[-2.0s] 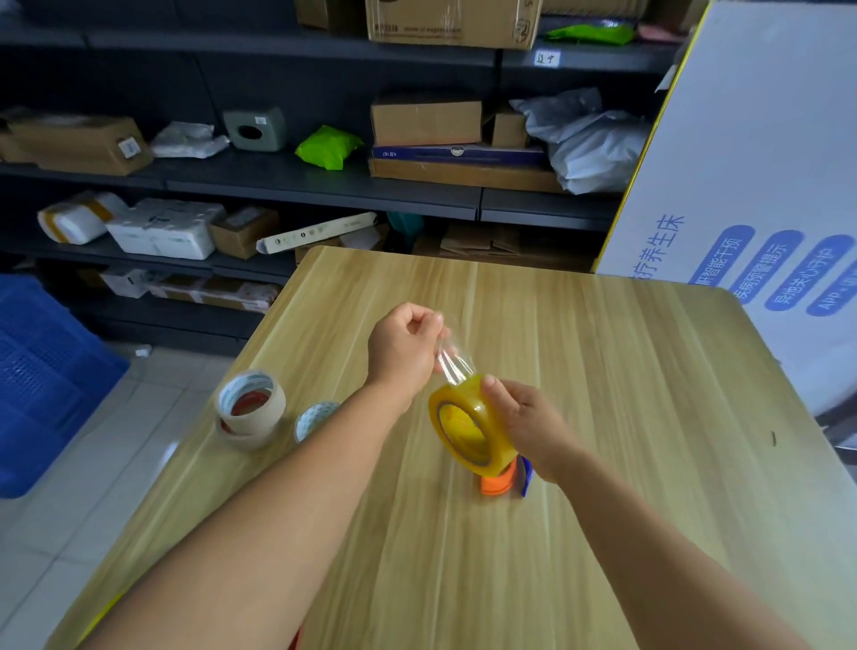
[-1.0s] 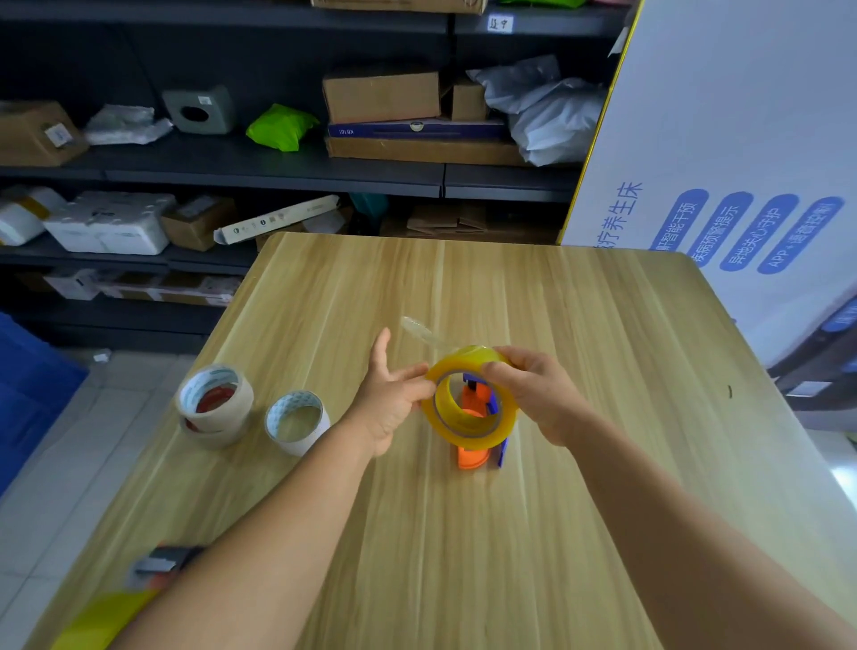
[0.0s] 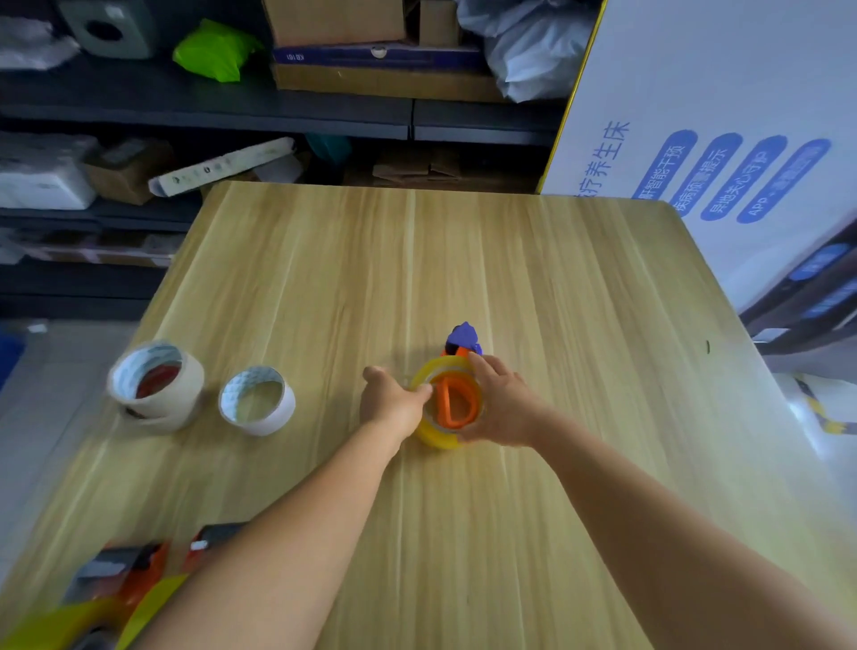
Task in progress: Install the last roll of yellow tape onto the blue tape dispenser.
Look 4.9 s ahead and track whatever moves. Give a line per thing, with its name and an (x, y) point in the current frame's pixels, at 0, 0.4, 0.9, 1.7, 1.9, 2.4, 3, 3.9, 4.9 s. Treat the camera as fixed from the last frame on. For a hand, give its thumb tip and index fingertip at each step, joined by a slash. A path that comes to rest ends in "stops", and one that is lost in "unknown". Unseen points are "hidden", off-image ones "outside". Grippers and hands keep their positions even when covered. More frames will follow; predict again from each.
yellow tape roll: (449, 401) (449, 399) (452, 382) (484, 343) (495, 345) (498, 360) (492, 380) (501, 398) (504, 408)
blue and orange tape dispenser: (461, 379) (461, 379) (467, 360) (479, 308) (489, 308) (471, 330) (455, 357) (465, 366) (460, 377)
left hand: (429, 382)/(386, 373) (431, 385)/(385, 371) (421, 374)/(379, 350) (484, 347)/(483, 334) (489, 338)/(457, 305) (445, 284)/(452, 287) (443, 282)/(433, 293) (451, 295)/(445, 299) (425, 298)/(426, 302)
right hand: (455, 435)/(467, 350) (440, 439)/(464, 356) (424, 415)/(474, 344) (485, 338)/(471, 335) (495, 334)/(483, 324) (503, 338)/(495, 345) (481, 344)/(475, 353) (475, 340)/(488, 356) (470, 363)/(484, 369)

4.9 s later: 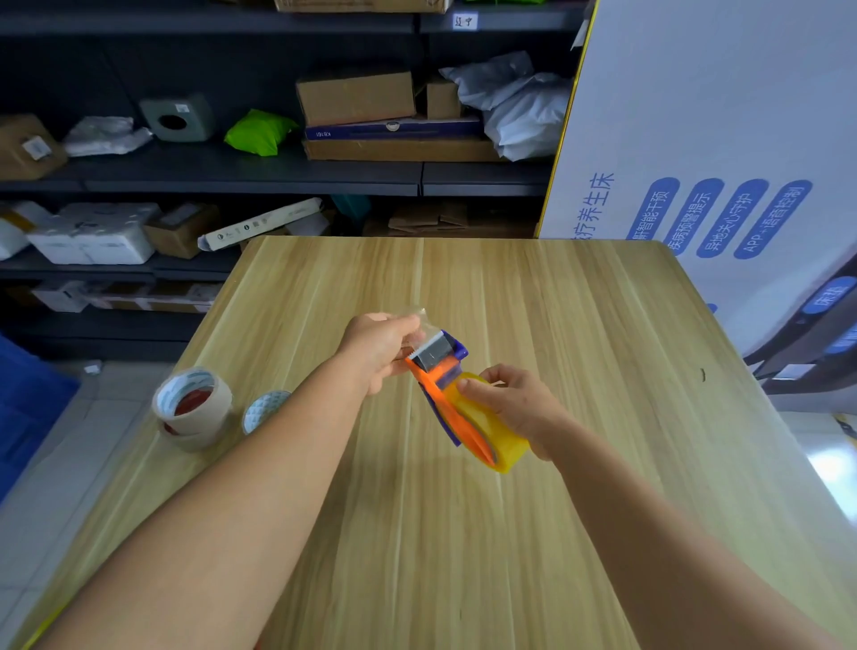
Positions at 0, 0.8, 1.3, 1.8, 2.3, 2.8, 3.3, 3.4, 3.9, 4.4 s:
yellow tape roll: (487, 422) (479, 389) (480, 366) (480, 369) (484, 357) (485, 353) (490, 383) (489, 385) (473, 371) (473, 367)
blue and orange tape dispenser: (450, 395) (456, 361) (455, 346) (459, 352) (460, 338) (465, 335) (469, 364) (469, 361) (459, 339) (466, 330)
left hand: (417, 325)/(417, 328) (431, 267)/(436, 287) (428, 223)/(439, 242) (453, 197)/(459, 223) (463, 142)/(469, 163) (482, 130)/(488, 151) (405, 160)/(415, 172) (380, 187)/(388, 199) (366, 296)/(372, 308) (389, 317)/(379, 309)
right hand: (456, 381)/(471, 388) (464, 397)/(487, 373) (465, 375)/(487, 356) (457, 374)/(485, 361) (468, 374)/(492, 348) (462, 358)/(485, 324) (473, 393)/(486, 369) (474, 394)/(488, 367) (463, 378)/(469, 353) (467, 376)/(473, 342)

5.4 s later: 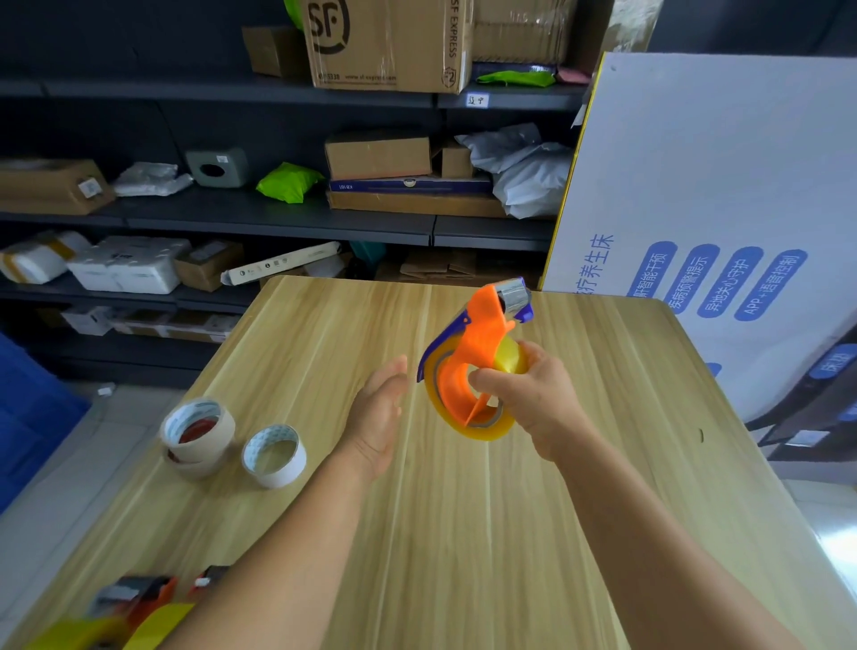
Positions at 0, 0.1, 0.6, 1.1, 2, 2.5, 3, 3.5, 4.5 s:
yellow tape roll: (475, 386) (477, 389) (476, 436) (394, 537) outside outside outside outside outside
blue and orange tape dispenser: (475, 348) (475, 352) (458, 395) (373, 493) outside outside outside outside outside
left hand: (415, 373)/(413, 353) (421, 377)/(401, 331) (431, 429)/(434, 398) (410, 578)/(398, 512) outside outside outside outside outside/(251, 606)
right hand: (467, 382)/(481, 359) (465, 388)/(478, 363) (451, 402)/(471, 389) (388, 472)/(400, 475) outside outside outside outside outside/(368, 591)

